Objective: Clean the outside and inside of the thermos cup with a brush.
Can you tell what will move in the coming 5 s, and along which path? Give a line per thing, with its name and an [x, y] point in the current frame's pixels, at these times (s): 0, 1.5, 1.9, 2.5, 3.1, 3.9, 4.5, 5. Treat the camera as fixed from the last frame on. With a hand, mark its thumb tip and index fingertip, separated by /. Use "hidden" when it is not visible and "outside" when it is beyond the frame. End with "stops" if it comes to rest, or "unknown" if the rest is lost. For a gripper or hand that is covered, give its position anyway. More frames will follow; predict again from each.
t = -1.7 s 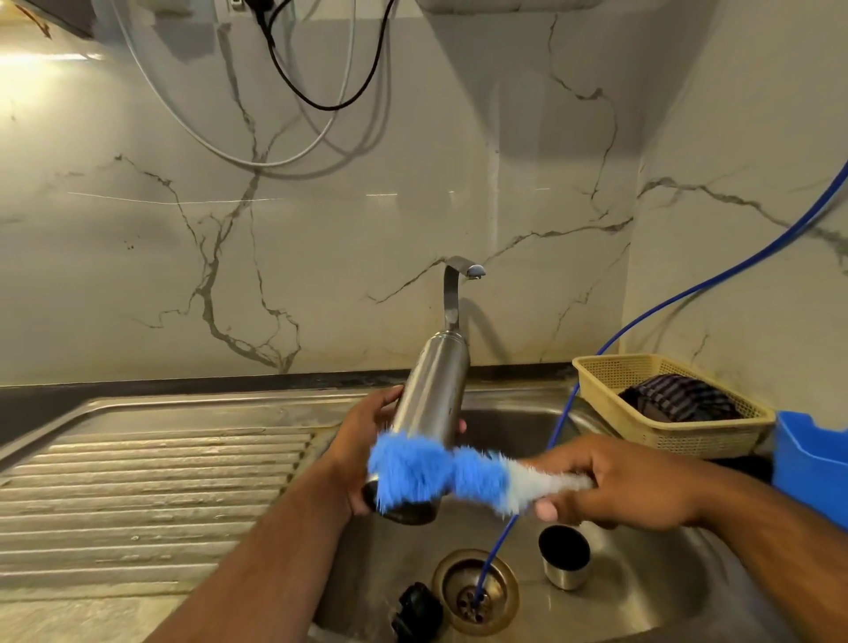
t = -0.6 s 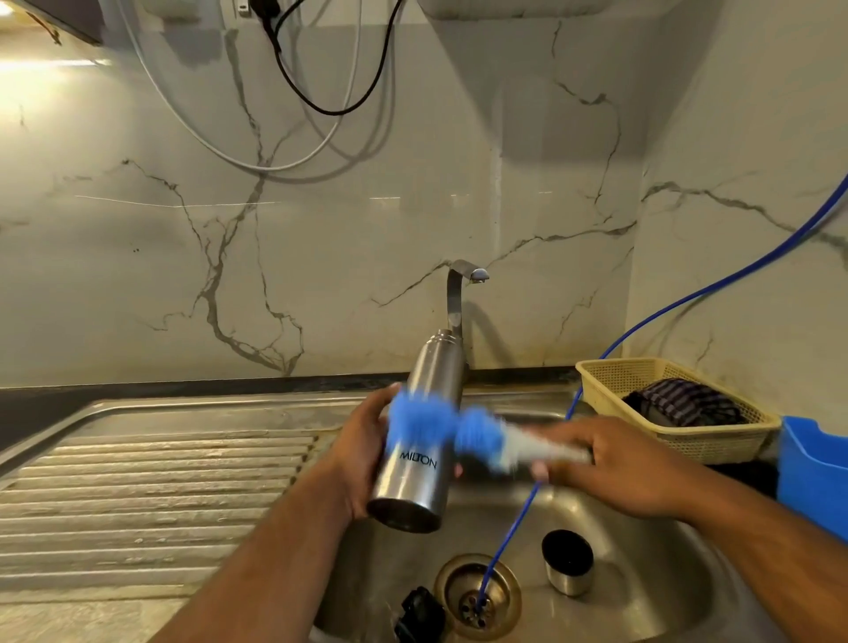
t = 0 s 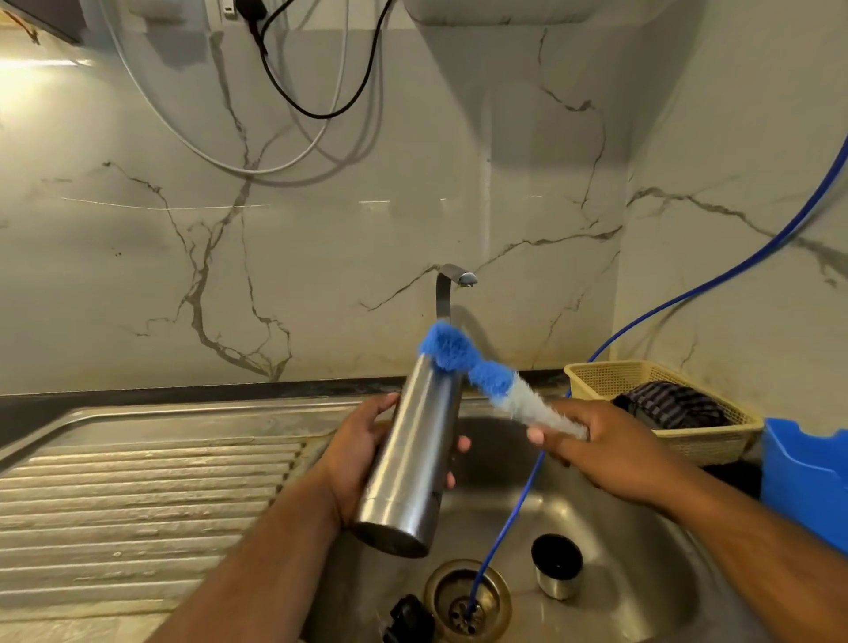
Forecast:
stainless steel thermos bottle: [413, 448] [400, 442] [392, 434] [374, 386] [355, 414] [386, 419] [374, 421] [374, 392]
blue and white bottle brush: [514, 395] [504, 403] [497, 431] [468, 437] [486, 430] [490, 403] [482, 417] [476, 444]
left hand: [406, 394]/[444, 426] [389, 380]/[431, 419] [390, 378]/[432, 409] [351, 370]/[385, 388] [355, 372]/[392, 386] [364, 379]/[399, 390] stops
right hand: [525, 432]/[521, 428] [516, 439]/[515, 442] [510, 462]/[503, 467] [499, 442]/[467, 408] [511, 433]/[486, 408] [513, 418]/[488, 404] [506, 427]/[481, 418] [501, 448]/[481, 411]

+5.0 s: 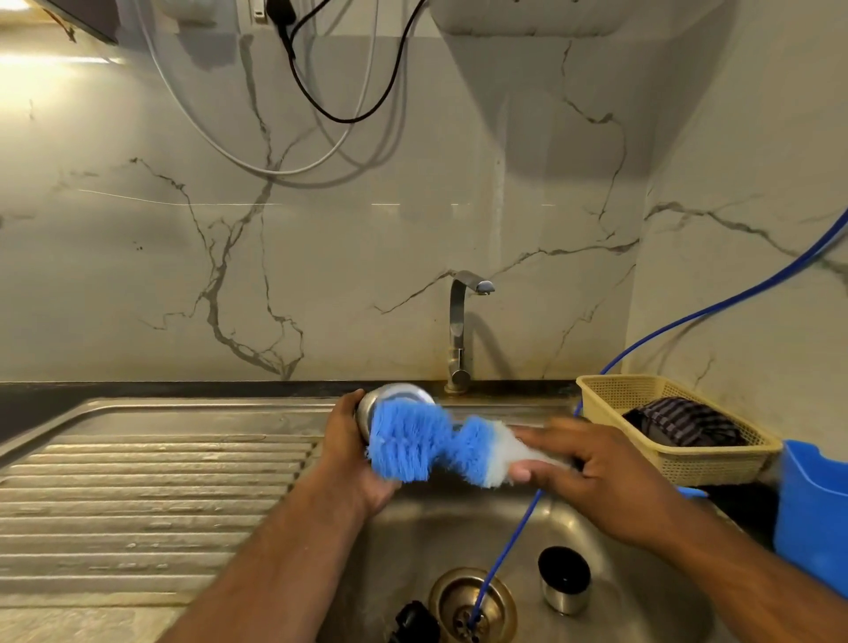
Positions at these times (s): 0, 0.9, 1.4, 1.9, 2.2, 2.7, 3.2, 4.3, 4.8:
stainless steel thermos bottle: [390, 396] [377, 425] [408, 426] [451, 485] [460, 482] [457, 480] [468, 478] [454, 473] [456, 481]
blue and white bottle brush: [493, 453] [507, 435] [520, 413] [551, 388] [537, 388] [544, 395] [531, 387] [534, 383] [508, 396]
left hand: [378, 385]/[411, 400] [380, 391]/[411, 409] [394, 363]/[426, 405] [493, 471]/[460, 409] [501, 467]/[473, 409] [496, 439]/[465, 412] [490, 418]/[463, 403] [462, 376]/[447, 379] [445, 371]/[447, 388]
right hand: [519, 459]/[498, 421] [525, 456]/[516, 411] [534, 444]/[536, 393] [560, 419]/[568, 375] [547, 421]/[553, 376] [547, 425]/[559, 384] [533, 423]/[540, 386] [541, 417]/[551, 375] [524, 432]/[530, 381]

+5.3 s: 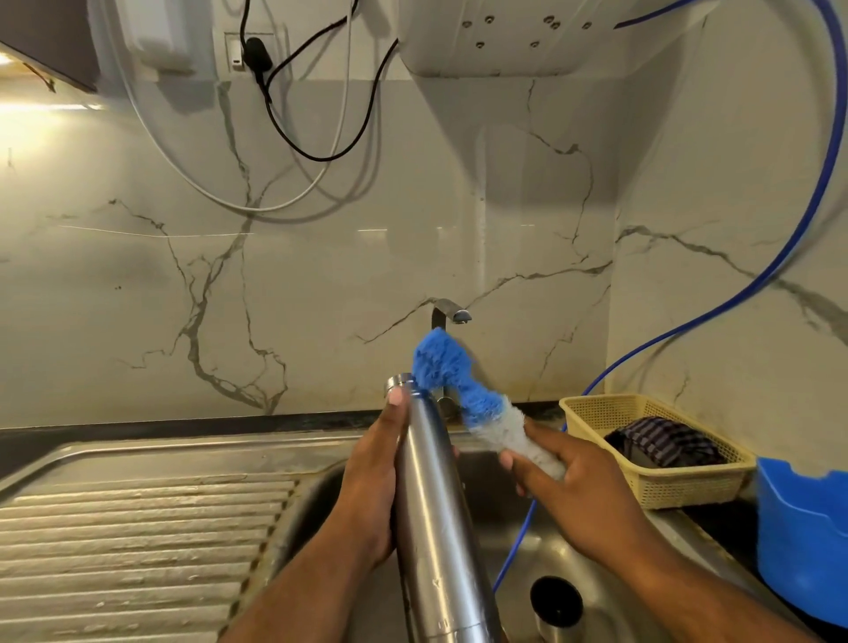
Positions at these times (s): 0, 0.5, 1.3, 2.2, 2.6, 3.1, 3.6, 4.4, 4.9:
stainless steel thermos bottle: [435, 514] [431, 519] [431, 504] [429, 512] [427, 508] [426, 503] [414, 517] [427, 533] [458, 548]
blue and white bottle brush: [496, 420] [491, 424] [491, 426] [479, 432] [486, 427] [485, 424] [497, 424] stops
left hand: [414, 395]/[433, 419] [429, 416]/[420, 408] [418, 400]/[417, 405] [415, 391]/[418, 409] [414, 400]/[423, 406] [419, 401]/[414, 398] [467, 453]/[417, 389] [474, 469]/[415, 390] [504, 497]/[484, 472]
right hand: [505, 458]/[509, 416] [499, 458]/[495, 436] [499, 453]/[493, 446] [491, 459]/[484, 446] [495, 458]/[488, 444] [495, 454]/[488, 448] [522, 448]/[508, 399] [535, 456]/[511, 399] [528, 463]/[503, 416]

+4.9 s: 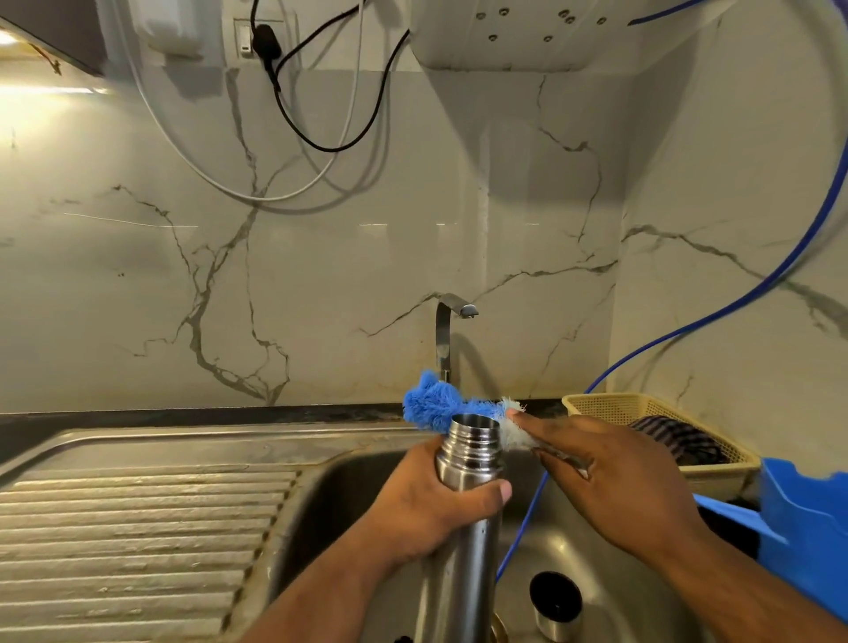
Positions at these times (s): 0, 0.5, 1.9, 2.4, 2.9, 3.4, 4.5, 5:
stainless steel thermos bottle: [464, 541] [454, 549] [440, 437] [448, 440] [526, 473] [482, 476] [305, 436] [301, 441]
blue and white bottle brush: [506, 419] [498, 417] [496, 370] [763, 296] outside outside [492, 413] [477, 410]
left hand: [511, 491]/[490, 466] [504, 513]/[507, 479] [476, 458]/[433, 395] [490, 464]/[441, 400] [569, 498]/[518, 429] [526, 477]/[470, 410] [390, 468]/[402, 399] [390, 462]/[394, 390]
right hand: [534, 458]/[511, 410] [529, 450]/[509, 403] [514, 411]/[519, 344] [779, 295]/[730, 266] outside outside [503, 406]/[504, 384] [541, 401]/[556, 412]

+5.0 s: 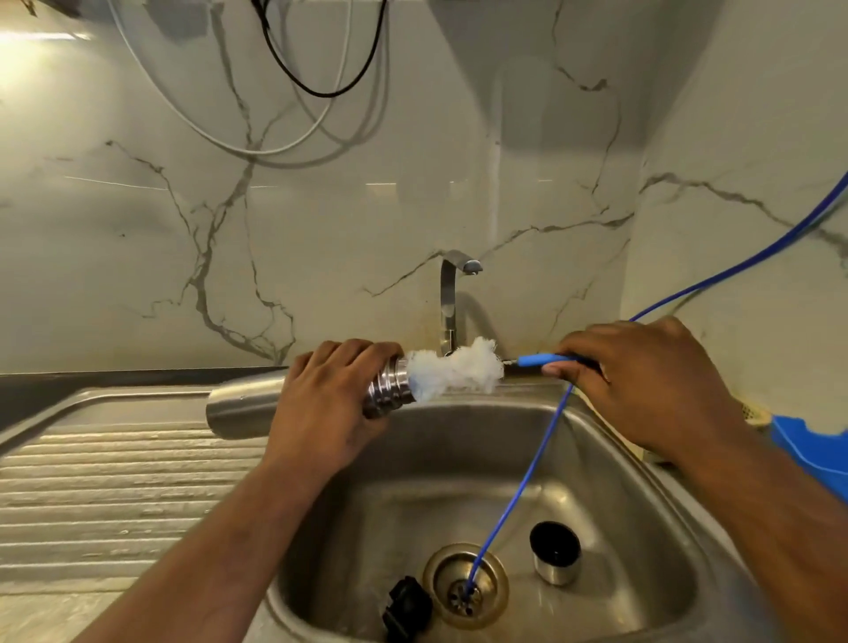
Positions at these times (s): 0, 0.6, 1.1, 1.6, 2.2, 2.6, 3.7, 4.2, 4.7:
stainless steel thermos bottle: [302, 398] [355, 408] [353, 411] [361, 378] [355, 391] [354, 392] [373, 412] [383, 423] [365, 415]
blue and white bottle brush: [477, 367] [480, 393] [486, 391] [487, 421] [484, 397] [479, 387] [482, 405] [496, 400] [480, 409]
left hand: [391, 418]/[394, 348] [445, 438]/[459, 365] [459, 435]/[465, 352] [390, 435]/[405, 362] [392, 438]/[392, 362] [390, 435]/[393, 362] [406, 441]/[415, 364] [423, 446]/[421, 366] [407, 437]/[405, 362]
right hand: [543, 357]/[558, 369] [499, 390]/[519, 396] [501, 384]/[530, 401] [498, 399]/[497, 436] [494, 399]/[499, 401] [503, 397]/[499, 383] [486, 409]/[503, 398] [503, 403]/[514, 395] [493, 419]/[493, 405]

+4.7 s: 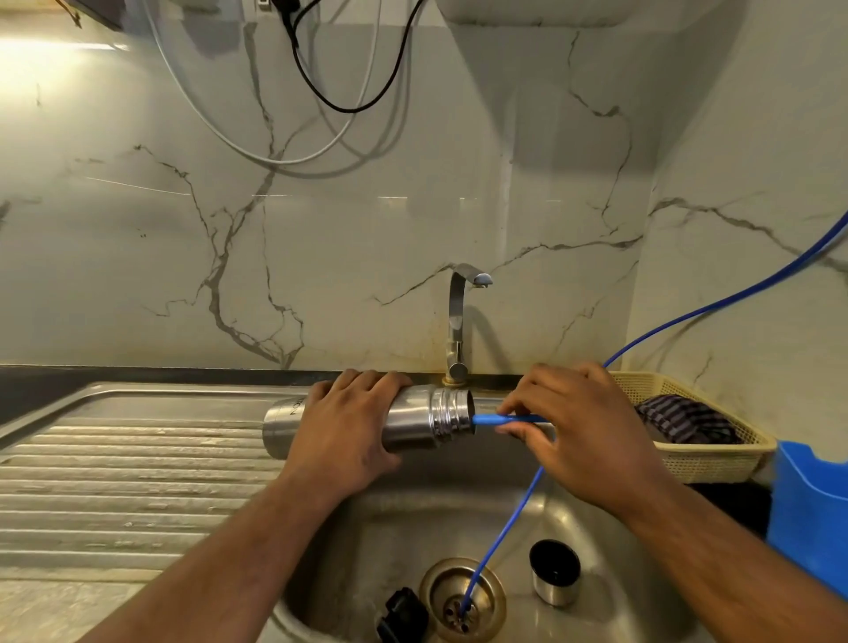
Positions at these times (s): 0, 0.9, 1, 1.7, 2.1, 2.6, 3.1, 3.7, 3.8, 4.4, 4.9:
stainless steel thermos bottle: [371, 420] [377, 430] [367, 428] [372, 428] [374, 431] [368, 440] [377, 438] [379, 439] [377, 440] [357, 418] [389, 427]
blue and white bottle brush: [486, 419] [486, 444] [481, 439] [479, 435] [495, 434] [489, 442] [498, 430] [497, 438] [495, 447] [496, 406] [499, 409]
left hand: [412, 445]/[413, 369] [405, 466]/[422, 390] [397, 466]/[409, 390] [405, 460]/[420, 390] [413, 454]/[419, 380] [403, 472]/[410, 391] [412, 466]/[417, 391] [415, 468]/[425, 393] [413, 469]/[424, 395] [393, 449]/[402, 377] [420, 463]/[425, 385]
right hand: [498, 429]/[499, 416] [486, 433]/[496, 438] [473, 461]/[486, 438] [487, 444]/[479, 419] [477, 441]/[492, 424] [475, 448]/[477, 422] [495, 445]/[495, 421] [498, 418]/[525, 449] [489, 430]/[514, 454] [536, 392]/[533, 395] [510, 406]/[512, 402]

